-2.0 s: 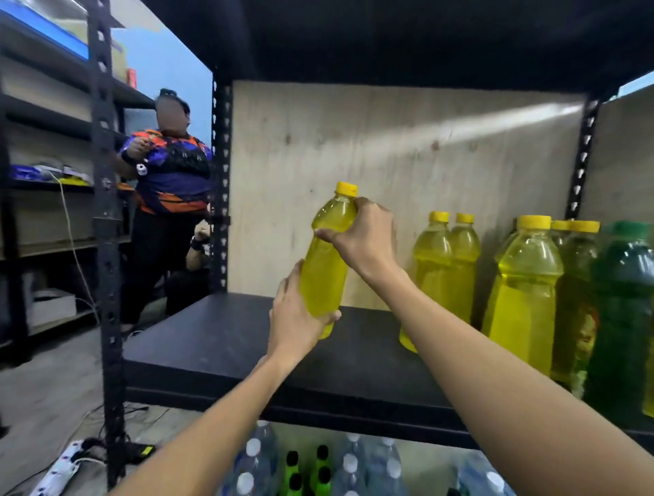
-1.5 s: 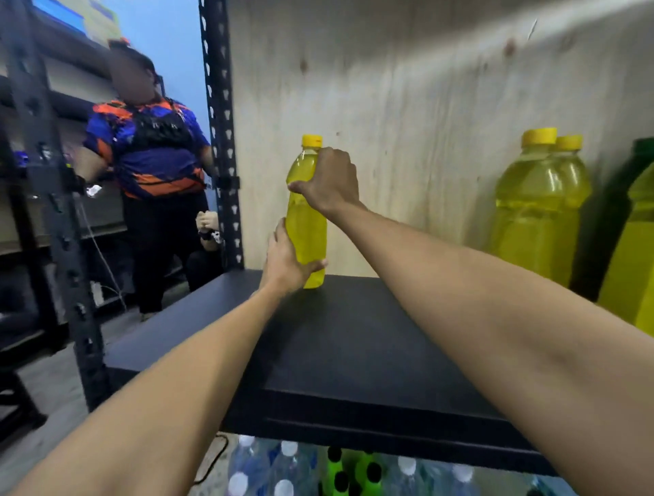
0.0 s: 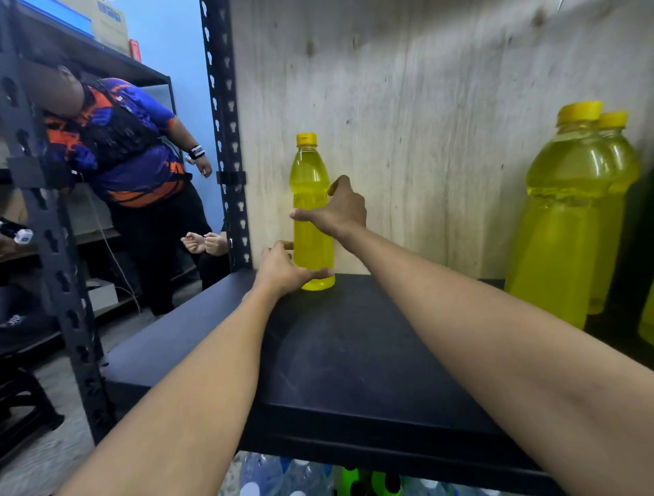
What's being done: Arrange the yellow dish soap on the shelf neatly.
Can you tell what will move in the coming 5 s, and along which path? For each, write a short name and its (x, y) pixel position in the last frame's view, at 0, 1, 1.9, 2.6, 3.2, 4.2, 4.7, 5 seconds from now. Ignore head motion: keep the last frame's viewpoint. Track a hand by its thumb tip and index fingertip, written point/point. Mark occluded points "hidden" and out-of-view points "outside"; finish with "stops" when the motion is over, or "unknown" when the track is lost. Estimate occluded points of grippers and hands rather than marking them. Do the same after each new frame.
yellow dish soap bottle: (312, 215) (315, 216) (310, 214) (311, 214) (364, 199) stops
yellow dish soap bottle: (560, 220) (560, 220) (560, 220) (560, 220) (560, 220) (585, 226) (503, 210) (366, 203)
left hand: (334, 271)/(293, 244) (325, 269)/(310, 245) (325, 275)/(295, 240) (328, 280)/(296, 245) (549, 296)/(488, 248) (614, 315)/(525, 252) (506, 308)/(433, 232) (355, 295)/(343, 239)
right hand: (289, 209)/(331, 190) (299, 187)/(329, 162) (294, 192)/(332, 162) (292, 197)/(326, 167) (588, 127)/(596, 72) (555, 169)/(574, 141) (502, 155)/(507, 114) (348, 144)/(374, 120)

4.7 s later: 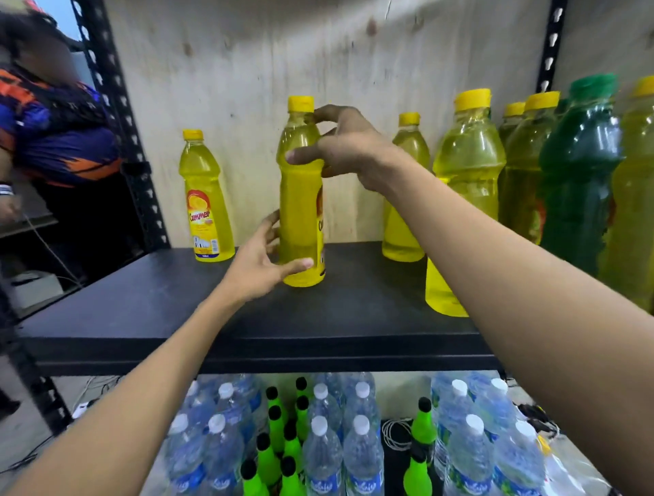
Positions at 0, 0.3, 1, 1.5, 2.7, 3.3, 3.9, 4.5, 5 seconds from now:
yellow dish soap bottle: (301, 194) (218, 192) (188, 206) (183, 204) (165, 205) stops
yellow dish soap bottle: (467, 194) (467, 194) (467, 194) (467, 194) (467, 194) (467, 194) (465, 214) (410, 208) (236, 213)
left hand: (313, 261)/(283, 210) (222, 261)/(218, 219) (217, 256)/(200, 231) (188, 261)/(189, 238) (180, 277)/(175, 246) (202, 249)/(171, 215) (480, 281)/(439, 249) (424, 282)/(401, 249) (249, 287)/(256, 250)
right hand: (286, 158)/(306, 123) (187, 151)/(218, 127) (159, 182)/(192, 150) (186, 229)/(203, 200) (157, 234)/(193, 216) (271, 229)/(281, 204) (432, 160)/(494, 98) (373, 178)/(417, 104) (204, 182)/(248, 115)

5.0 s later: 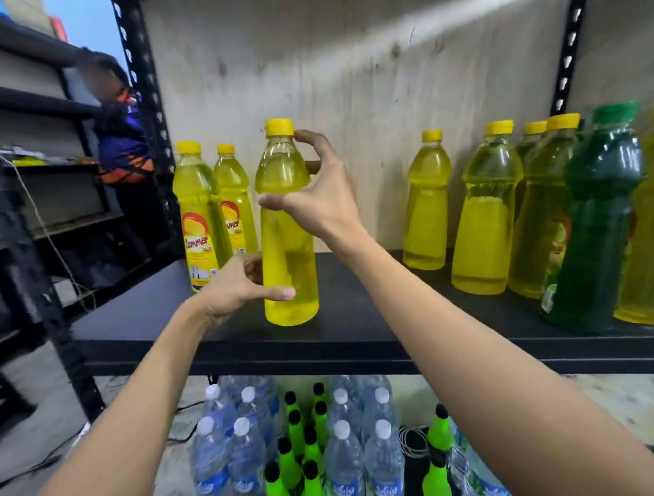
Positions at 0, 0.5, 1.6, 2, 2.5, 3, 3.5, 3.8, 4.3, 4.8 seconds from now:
yellow dish soap bottle: (286, 225) (175, 235) (150, 236) (153, 235) (156, 230) (158, 240) stops
yellow dish soap bottle: (487, 211) (487, 211) (487, 211) (487, 211) (487, 211) (487, 211) (483, 214) (485, 213) (399, 203) (320, 204)
left hand: (292, 293)/(294, 258) (190, 304)/(201, 272) (186, 323)/(153, 278) (199, 313)/(138, 281) (197, 321)/(125, 276) (436, 290)/(430, 261) (487, 264)/(444, 231) (494, 271)/(450, 237) (410, 257)/(379, 223) (330, 250)/(313, 221)
right hand: (256, 197)/(294, 136) (139, 214)/(180, 147) (143, 244)/(173, 213) (151, 259)/(181, 219) (207, 277)/(216, 243) (441, 214)/(447, 189) (465, 173)/(516, 125) (466, 175)/(518, 129) (377, 179)/(423, 126) (299, 182)/(329, 141)

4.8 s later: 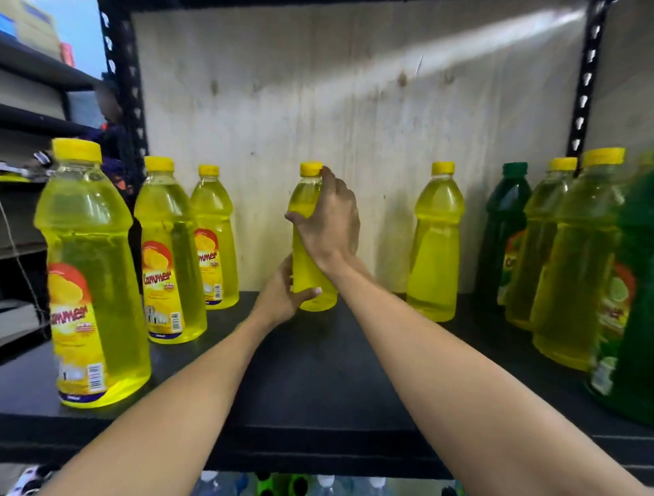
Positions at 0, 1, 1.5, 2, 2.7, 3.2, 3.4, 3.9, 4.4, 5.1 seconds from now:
yellow dish soap bottle: (313, 237) (310, 240) (309, 240) (310, 241) (299, 241) (297, 241) (296, 241) (314, 216) stops
yellow dish soap bottle: (436, 243) (436, 243) (436, 243) (436, 243) (436, 243) (436, 243) (436, 243) (436, 243) (436, 243) (344, 244)
left hand: (321, 292)/(304, 257) (316, 294)/(295, 262) (319, 289)/(294, 266) (323, 300)/(308, 271) (326, 296)/(294, 271) (322, 302)/(294, 279) (322, 302)/(299, 283) (360, 278)/(344, 236) (461, 309)/(422, 277) (378, 305)/(321, 267)
right hand: (288, 211)/(326, 167) (292, 221)/(328, 186) (287, 234)/(329, 198) (296, 234)/(326, 216) (292, 241)/(319, 221) (299, 243)/(320, 220) (298, 243)/(318, 221) (388, 200)/(406, 179) (424, 236)/(449, 225) (331, 234)/(347, 219)

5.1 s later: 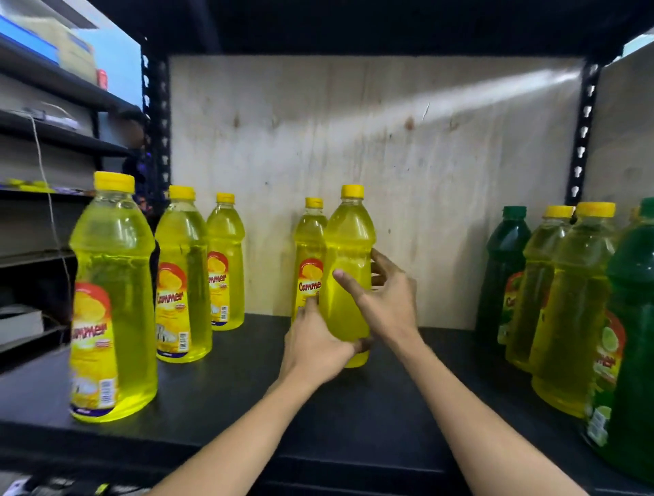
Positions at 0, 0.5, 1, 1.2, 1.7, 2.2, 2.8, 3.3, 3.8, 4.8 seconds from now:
yellow dish soap bottle: (348, 276) (310, 283) (309, 283) (309, 282) (313, 282) (308, 282) (301, 282) (296, 282) (287, 281) (294, 284)
left hand: (378, 339)/(325, 297) (336, 343)/(288, 308) (335, 347)/(283, 311) (336, 348)/(283, 310) (339, 345)/(284, 296) (334, 334)/(283, 297) (329, 326)/(278, 290) (315, 326)/(271, 296) (300, 337)/(272, 294) (460, 367)/(460, 327)
right hand: (336, 267)/(352, 253) (298, 270)/(316, 255) (303, 286)/(325, 262) (305, 286)/(323, 265) (300, 287)/(331, 267) (314, 285)/(320, 272) (306, 298)/(313, 277) (306, 306)/(309, 280) (281, 312)/(304, 280) (503, 306)/(508, 290)

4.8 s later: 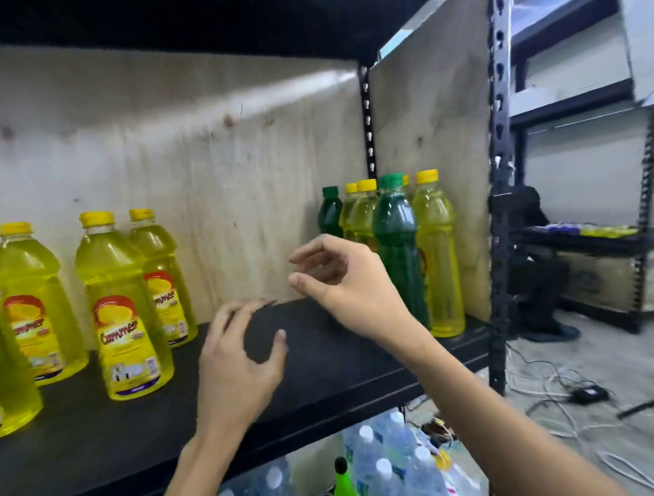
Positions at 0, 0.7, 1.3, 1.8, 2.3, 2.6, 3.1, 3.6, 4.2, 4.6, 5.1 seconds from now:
green dish soap bottle: (400, 251) (393, 268) (281, 260) (250, 259) stops
yellow dish soap bottle: (437, 256) (437, 256) (437, 256) (437, 256) (437, 256) (437, 256) (437, 256) (437, 256) (422, 258) (304, 273) (133, 324)
left hand: (283, 330)/(276, 300) (410, 340)/(380, 303) (318, 314)/(276, 282) (283, 298)/(238, 281) (281, 299)/(236, 283) (281, 299)/(235, 284) (291, 308)/(232, 278) (382, 296)/(373, 281) (447, 314)/(407, 283) (323, 339)/(301, 300) (145, 403)/(142, 362)
right hand: (289, 277)/(292, 264) (366, 241)/(397, 194) (263, 254)/(273, 199) (247, 258)/(248, 212) (253, 254)/(262, 237) (248, 261)/(256, 239) (264, 263)/(272, 234) (408, 225)/(417, 205) (395, 239)/(428, 200) (269, 244)/(309, 201) (62, 294)/(140, 232)

